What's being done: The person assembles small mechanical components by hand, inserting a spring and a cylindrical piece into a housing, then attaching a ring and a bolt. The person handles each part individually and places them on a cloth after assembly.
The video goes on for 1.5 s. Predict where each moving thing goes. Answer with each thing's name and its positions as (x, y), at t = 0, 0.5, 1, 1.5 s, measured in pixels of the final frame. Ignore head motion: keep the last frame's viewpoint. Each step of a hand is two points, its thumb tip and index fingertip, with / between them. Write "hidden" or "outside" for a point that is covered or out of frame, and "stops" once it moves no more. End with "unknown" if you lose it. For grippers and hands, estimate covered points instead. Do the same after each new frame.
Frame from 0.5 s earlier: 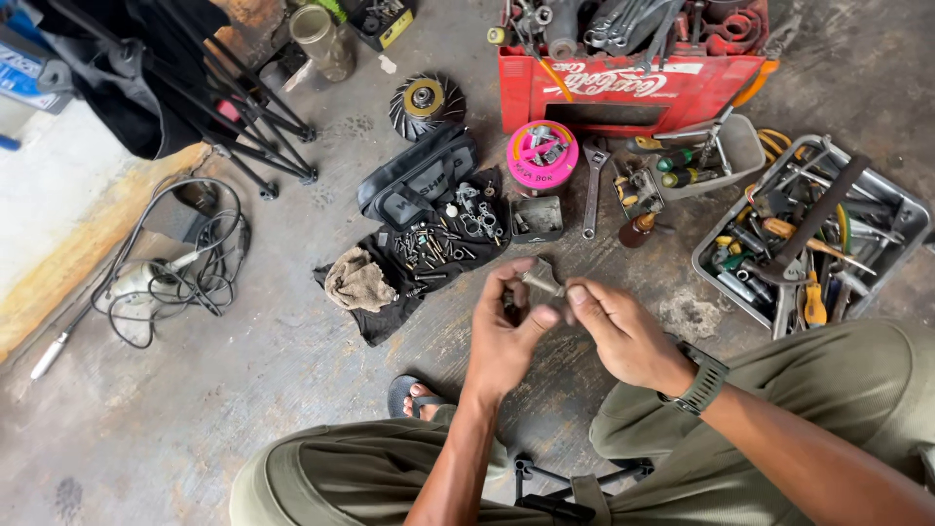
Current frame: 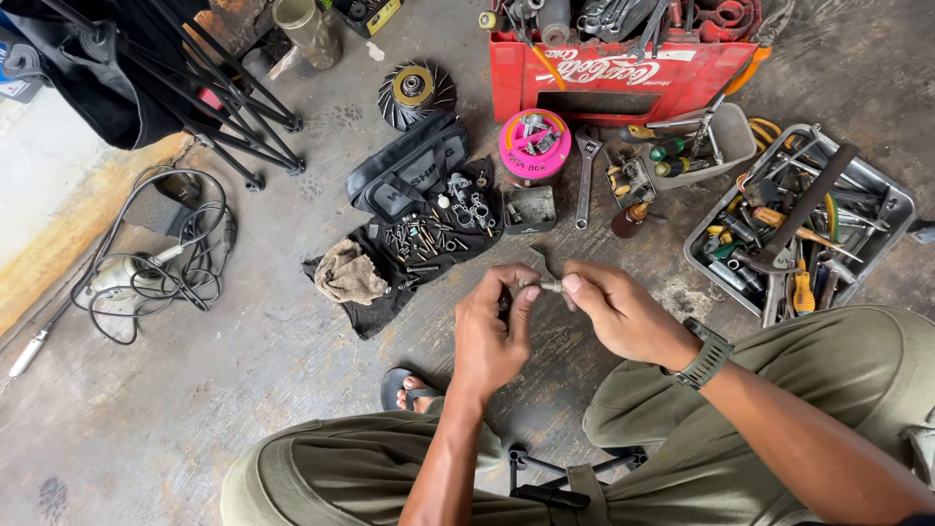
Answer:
right hand: (576, 273)/(565, 304) (567, 290)/(575, 308) (557, 297)/(574, 310) (552, 308)/(568, 308)

